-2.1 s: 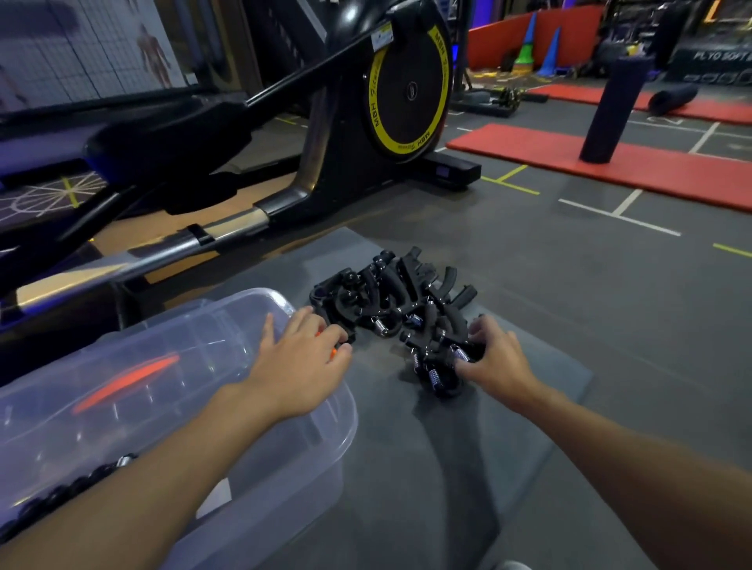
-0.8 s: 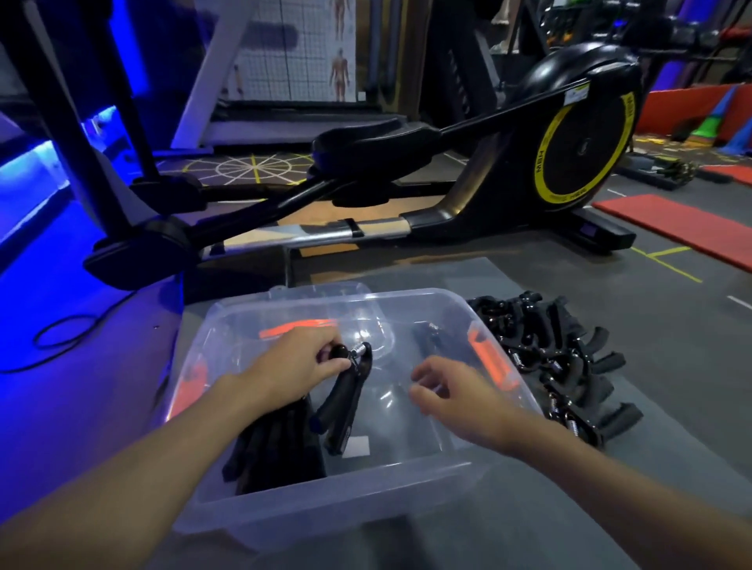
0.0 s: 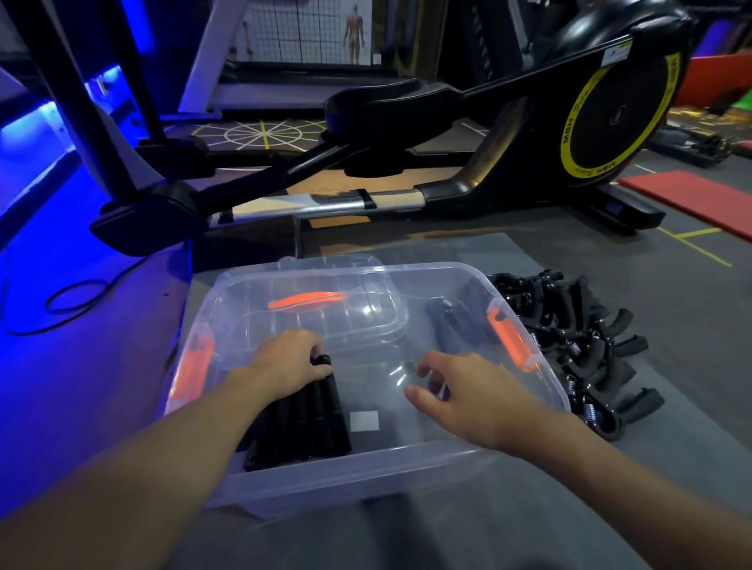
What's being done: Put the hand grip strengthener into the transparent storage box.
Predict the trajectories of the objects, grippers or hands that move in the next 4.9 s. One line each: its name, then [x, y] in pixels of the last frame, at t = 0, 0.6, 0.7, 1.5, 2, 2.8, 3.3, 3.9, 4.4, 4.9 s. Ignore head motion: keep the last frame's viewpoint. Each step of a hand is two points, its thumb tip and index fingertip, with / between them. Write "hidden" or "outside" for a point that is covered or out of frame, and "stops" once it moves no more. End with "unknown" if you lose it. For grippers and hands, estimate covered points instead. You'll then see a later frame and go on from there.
black hand grip strengthener: [333, 409] [334, 404] [344, 422] stops
black hand grip strengthener: [617, 411] [617, 411] [617, 411] [620, 410] [624, 417] [550, 284] [400, 347] [360, 390] [351, 407] [351, 405]
left hand: [331, 368]/[311, 364] [327, 364]/[320, 358] [341, 350]/[338, 340] [567, 351]/[534, 340] [570, 354]/[535, 355] [493, 273]/[528, 240] [405, 319]/[404, 308] [369, 354]/[349, 358] [348, 365]/[336, 361] [339, 365]/[331, 357]
right hand: [403, 384]/[414, 370] [406, 382]/[416, 373] [410, 377]/[419, 373] [589, 420]/[611, 407] [584, 425]/[611, 400] [545, 321]/[560, 263] [461, 305]/[464, 288] [439, 351]/[430, 330] [455, 363]/[444, 353] [453, 363]/[446, 361]

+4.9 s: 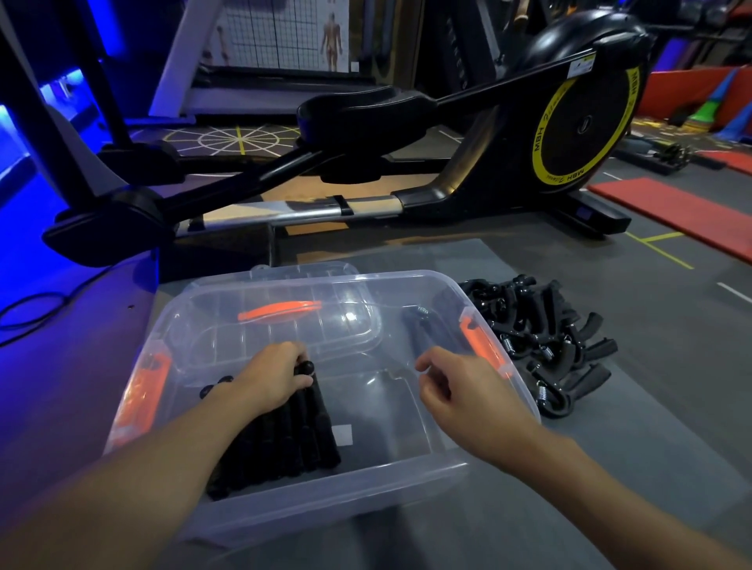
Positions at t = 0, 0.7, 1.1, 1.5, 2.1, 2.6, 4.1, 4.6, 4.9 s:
black hand grip strengthener: [322, 420] [322, 421] [372, 413] [372, 413] [372, 413] [372, 413] [341, 419] [322, 420] [322, 420]
left hand: [310, 378]/[302, 370] [310, 381]/[307, 374] [329, 341]/[330, 345] [515, 305]/[496, 309] [500, 306]/[486, 314] [362, 360]/[364, 353] [340, 385]/[356, 360] [320, 384]/[317, 371] [312, 385]/[316, 364]
right hand: [423, 375]/[416, 372] [425, 375]/[415, 372] [440, 354]/[429, 355] [554, 354]/[555, 350] [511, 303]/[508, 302] [445, 308]/[456, 279] stops

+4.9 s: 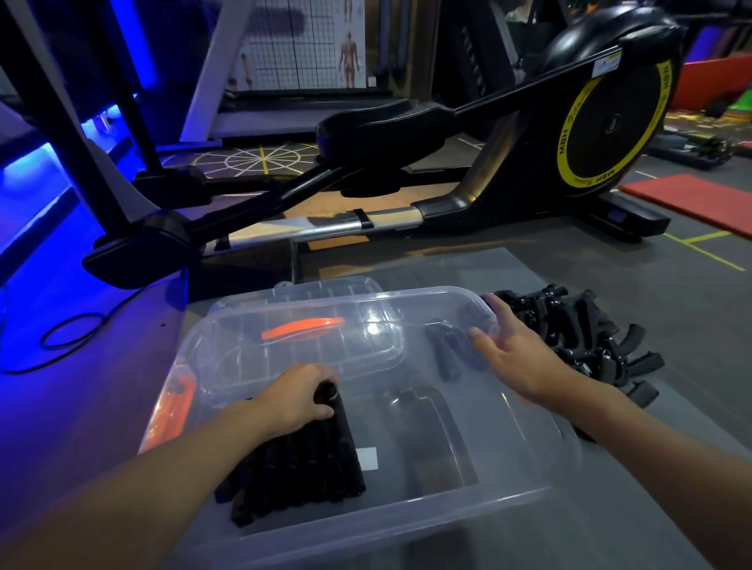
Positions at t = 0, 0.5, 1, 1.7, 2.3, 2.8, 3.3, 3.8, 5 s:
black hand grip strengthener: hidden hidden hidden [583, 331] [562, 338] [543, 390] [579, 344] [605, 265] [362, 439]
black hand grip strengthener: hidden hidden hidden hidden hidden [628, 391] [640, 416] stops
left hand: [335, 407]/[339, 384] [337, 408]/[341, 394] [370, 374]/[377, 360] [569, 335]/[543, 340] [569, 341]/[548, 343] [560, 348]/[545, 357] [553, 349]/[541, 353] [536, 267]/[533, 278] [355, 405]/[345, 396]
right hand: [468, 327]/[480, 293] [468, 325]/[482, 292] [474, 324]/[487, 293] [569, 345]/[602, 320] [555, 351]/[579, 337] [544, 407]/[555, 372] [561, 362]/[582, 355] [566, 265]/[582, 253] [445, 352]/[451, 307]

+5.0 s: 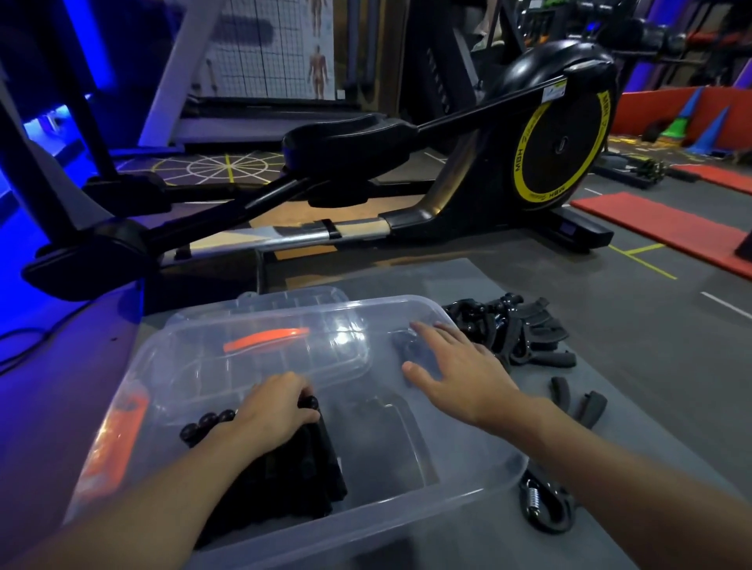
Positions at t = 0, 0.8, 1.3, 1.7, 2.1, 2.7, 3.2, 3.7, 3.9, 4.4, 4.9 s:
black hand grip strengthener: [325, 449] [326, 452] [346, 436] stops
black hand grip strengthener: [546, 499] [546, 499] [546, 499] [546, 499] [538, 484] [538, 487] [586, 357] [458, 338] [420, 351] [351, 427] [343, 449]
left hand: [319, 415]/[309, 407] [310, 414]/[313, 391] [502, 373]/[492, 354] [511, 389]/[492, 374] [512, 388]/[493, 383] [507, 388]/[492, 388] [510, 323]/[495, 321] [422, 305]/[411, 319] [389, 325]/[382, 330] [350, 395]/[348, 389] [331, 412]/[327, 400]
right hand: [406, 359]/[412, 316] [411, 356]/[415, 314] [543, 389]/[547, 383] [551, 489]/[558, 447] [548, 497]/[574, 434] [561, 482]/[580, 453] [604, 352]/[632, 328] [482, 344]/[508, 318] [442, 350]/[459, 336] [439, 345]/[439, 326] [443, 343]/[440, 326]

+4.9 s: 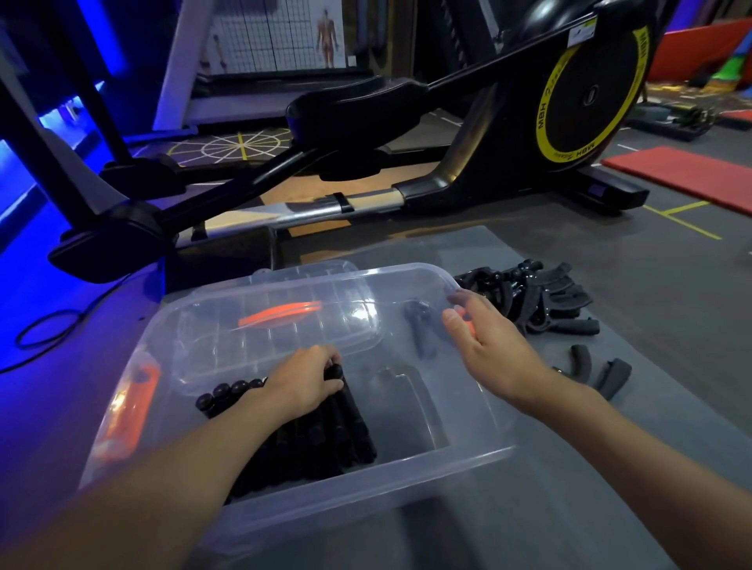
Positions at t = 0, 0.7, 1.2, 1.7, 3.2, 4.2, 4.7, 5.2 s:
black hand grip strengthener: [353, 417] [362, 432] [362, 432] [362, 432] [362, 432] [362, 432] [362, 432] hidden
black hand grip strengthener: [596, 374] [596, 374] [590, 381] [581, 397] [385, 385] [368, 410] [378, 425] [378, 425]
left hand: [341, 382]/[335, 371] [487, 329]/[477, 297] [519, 346]/[498, 340] [523, 345]/[500, 344] [393, 349]/[380, 341] [355, 373]/[343, 369] [365, 356]/[358, 341] [498, 266]/[479, 267]
right hand: [448, 310]/[446, 294] [534, 326]/[531, 321] [554, 407]/[585, 372] [558, 430]/[578, 393] [453, 323]/[455, 297] [438, 348]/[448, 297] [445, 337]/[449, 299] [509, 282]/[519, 273]

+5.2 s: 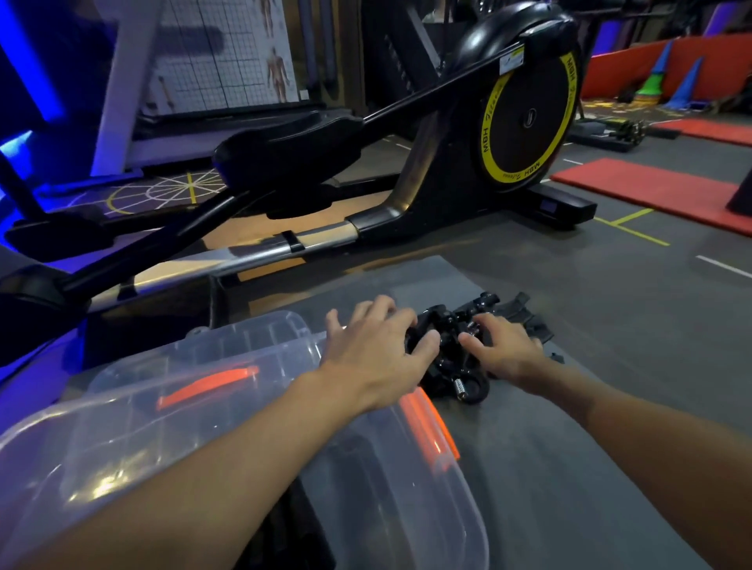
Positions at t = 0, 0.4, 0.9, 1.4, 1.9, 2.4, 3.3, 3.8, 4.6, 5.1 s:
black hand grip strengthener: hidden hidden hidden hidden hidden hidden [482, 488] [479, 477] [507, 431] [415, 426]
pile of black hand grip strengtheners: [470, 347] [461, 344] [466, 351] [495, 387] [527, 446] [494, 442] [536, 485] [569, 506] stops
left hand: [435, 330]/[418, 326] [430, 332]/[409, 336] [429, 332]/[412, 334] [429, 332]/[412, 338] [458, 368]/[436, 370] [450, 370]/[435, 341] [441, 381]/[408, 331] [487, 443]/[455, 374] [445, 403]/[437, 366] [377, 423]/[374, 380]
right hand: [460, 332]/[472, 318] [436, 301]/[452, 297] [439, 332]/[448, 326] [454, 375]/[467, 365] [463, 419]/[484, 413] [395, 366]/[400, 333] [447, 419]/[449, 367] [482, 486]/[491, 450] [536, 445]/[555, 365] [448, 468]/[466, 330]

